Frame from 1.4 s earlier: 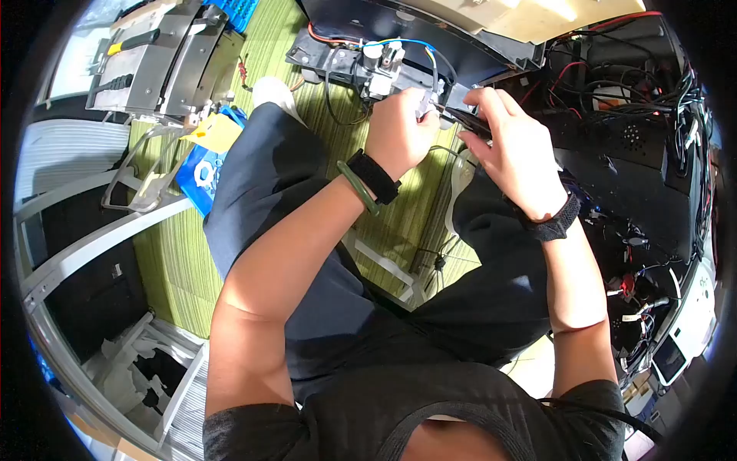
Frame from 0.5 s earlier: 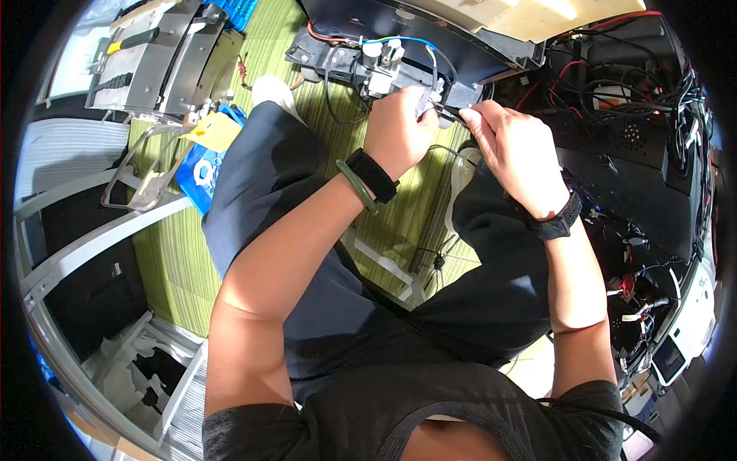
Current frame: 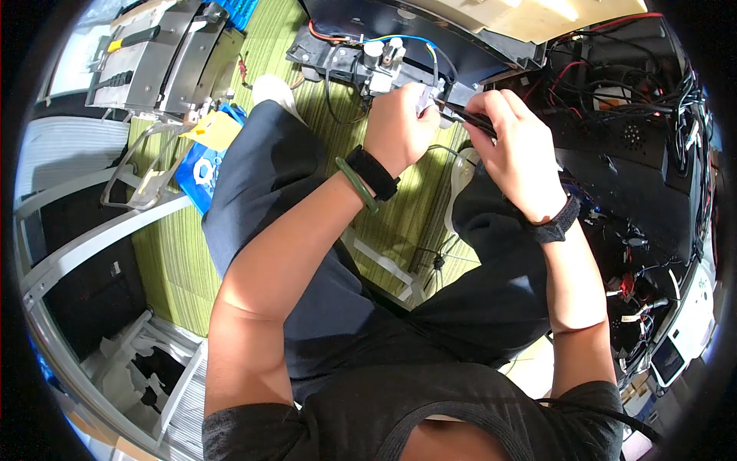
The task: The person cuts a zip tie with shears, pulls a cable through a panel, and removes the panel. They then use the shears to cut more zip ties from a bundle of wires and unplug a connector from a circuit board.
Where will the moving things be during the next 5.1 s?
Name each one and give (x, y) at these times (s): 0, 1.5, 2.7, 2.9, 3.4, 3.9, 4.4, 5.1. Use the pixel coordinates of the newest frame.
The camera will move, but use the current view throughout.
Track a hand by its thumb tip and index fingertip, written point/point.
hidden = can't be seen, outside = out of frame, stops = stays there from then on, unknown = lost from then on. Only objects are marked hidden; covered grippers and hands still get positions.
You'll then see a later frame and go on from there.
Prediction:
black hand tool with metal tip: (473, 120) (473, 118) (460, 112) (472, 117) (462, 112) (470, 118) stops

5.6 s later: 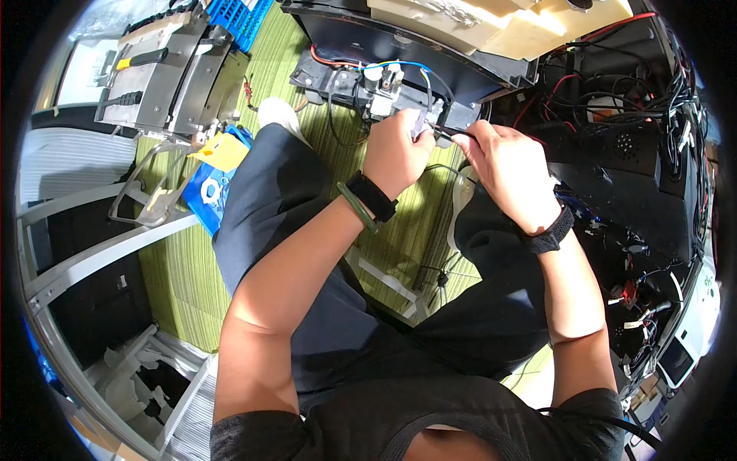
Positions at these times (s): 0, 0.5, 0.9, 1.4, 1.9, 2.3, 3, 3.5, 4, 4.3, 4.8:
right hand: (466, 148)/(485, 145) (466, 149)/(479, 133) (464, 151)/(477, 136) (464, 153)/(483, 144) (465, 148)/(483, 139) (471, 152)/(480, 136) (467, 151)/(477, 132) (463, 145)/(484, 142) (462, 141)/(473, 128) (464, 150)/(474, 136) (463, 141)/(483, 150)

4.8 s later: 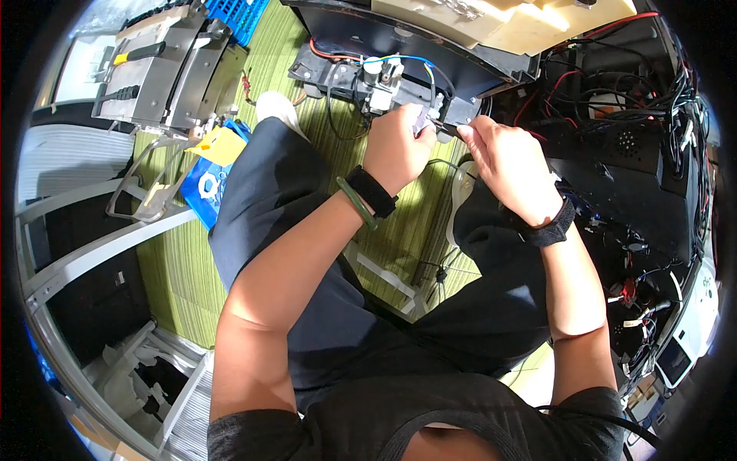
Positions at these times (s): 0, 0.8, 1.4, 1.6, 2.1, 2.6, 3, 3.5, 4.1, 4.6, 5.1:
black hand tool with metal tip: (455, 129) (486, 111) (474, 120) (471, 121) (485, 115) (448, 97) (428, 82) (422, 80) (422, 70) (414, 67) (411, 69)
cable with colored wires and pale connector: (423, 116) (399, 157) (387, 170) stops
left hand: (430, 127)/(423, 120) (403, 163)/(398, 156) (379, 179)/(377, 178) (372, 159)/(372, 156) (339, 39)/(343, 27) (352, 28)/(356, 19) (354, 24)/(359, 17) (356, 21)/(362, 15) (359, 24)/(369, 19) (355, 22)/(363, 15) (357, 20)/(365, 15)
right hand: (464, 135)/(485, 144) (493, 113)/(505, 126) (481, 122)/(491, 127) (479, 122)/(489, 128) (478, 115)/(484, 117) (451, 104)/(456, 96) (427, 89)/(432, 78) (422, 85)/(422, 74) (421, 75)/(425, 66) (416, 70)/(421, 65) (413, 70)/(422, 74)

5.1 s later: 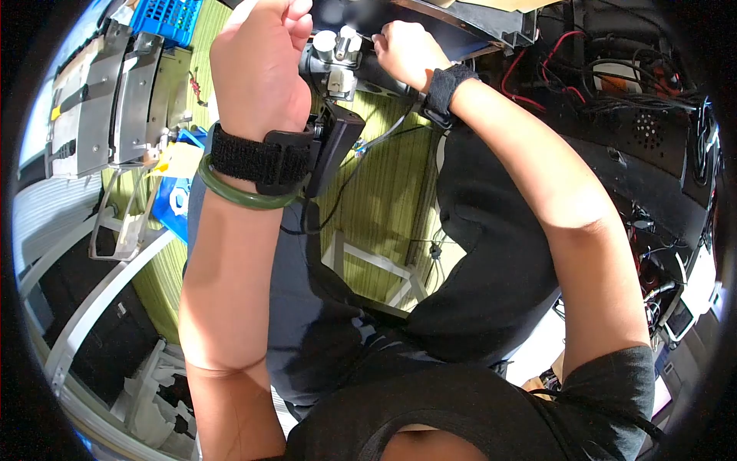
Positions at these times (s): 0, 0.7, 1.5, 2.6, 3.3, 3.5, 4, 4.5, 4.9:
black hand tool with metal tip: (371, 39) (378, 49) (368, 50) (382, 41) (365, 51) (369, 52) (370, 61) (345, 37) (328, 37)
left hand: outside outside outside outside (191, 18)/outside (186, 23)/(199, 3) (196, 21)/outside (184, 35)/(182, 7) (169, 40)/(177, 16)
right hand: (373, 41)/(385, 44) (381, 54)/(380, 41) (375, 55)/(383, 50) (379, 46)/(383, 36) (362, 59)/(362, 46) (364, 58)/(361, 45) (369, 66)/(369, 55) (341, 44)/(342, 28) (328, 46)/(327, 30)

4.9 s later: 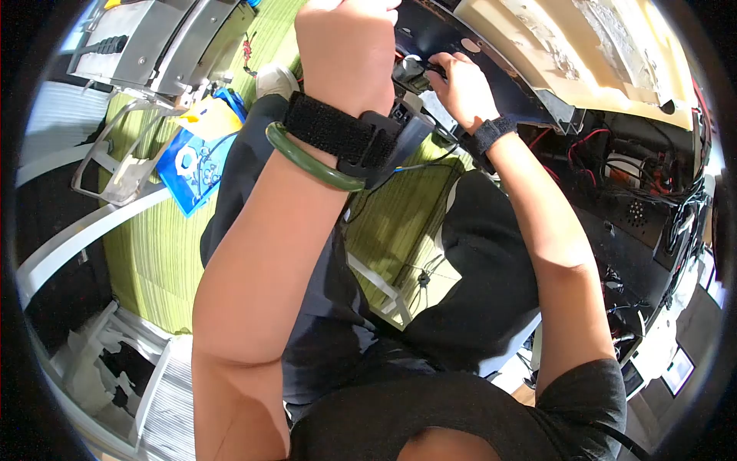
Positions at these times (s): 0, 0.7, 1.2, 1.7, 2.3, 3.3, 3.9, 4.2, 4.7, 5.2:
black hand tool with metal tip: (434, 68) (443, 79) (534, 165) (509, 159) (632, 237) (582, 395) (654, 390) (644, 351) (634, 350) (642, 343)
left hand: (389, 1)/outside outside (431, 7)/(432, 1) (474, 29)/(480, 20) (577, 171)/(579, 163) (635, 319)/(635, 310) (616, 301)/(620, 295) (618, 305)/(624, 296) (612, 293)/(618, 283) (618, 291)/(612, 288)
right hand: (431, 75)/(435, 61) (436, 85)/(446, 77) (530, 170)/(532, 159) (510, 166)/(513, 157) (624, 252)/(637, 241) (572, 401)/(583, 398) (650, 391)/(657, 389) (638, 355)/(642, 350) (628, 353)/(635, 348) (635, 348)/(640, 341)

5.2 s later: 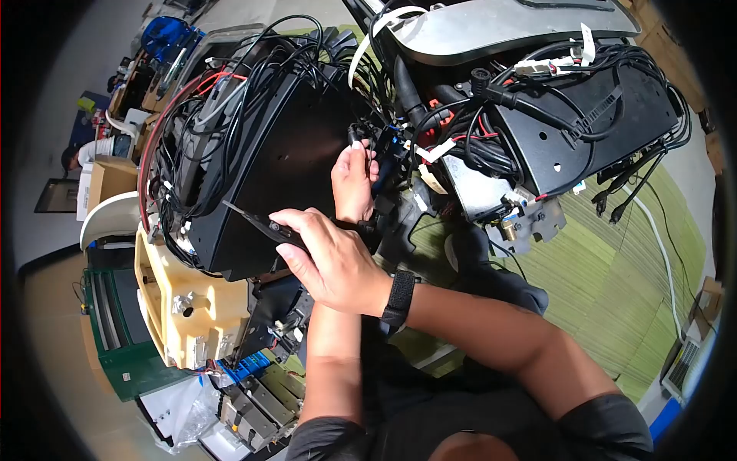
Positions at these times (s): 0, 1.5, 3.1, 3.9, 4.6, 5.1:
black hand tool with metal tip: (271, 228) (275, 219) (277, 214) (275, 202) (274, 191) (285, 258)
left hand: (357, 143)/(369, 143) (350, 148)/(363, 141) (354, 150)/(364, 145) (355, 147)/(365, 142) (344, 183)/(349, 171) (268, 284)/(263, 280)
right hand: (285, 251)/(283, 214) (282, 236)/(284, 203) (282, 234)/(277, 203) unknown

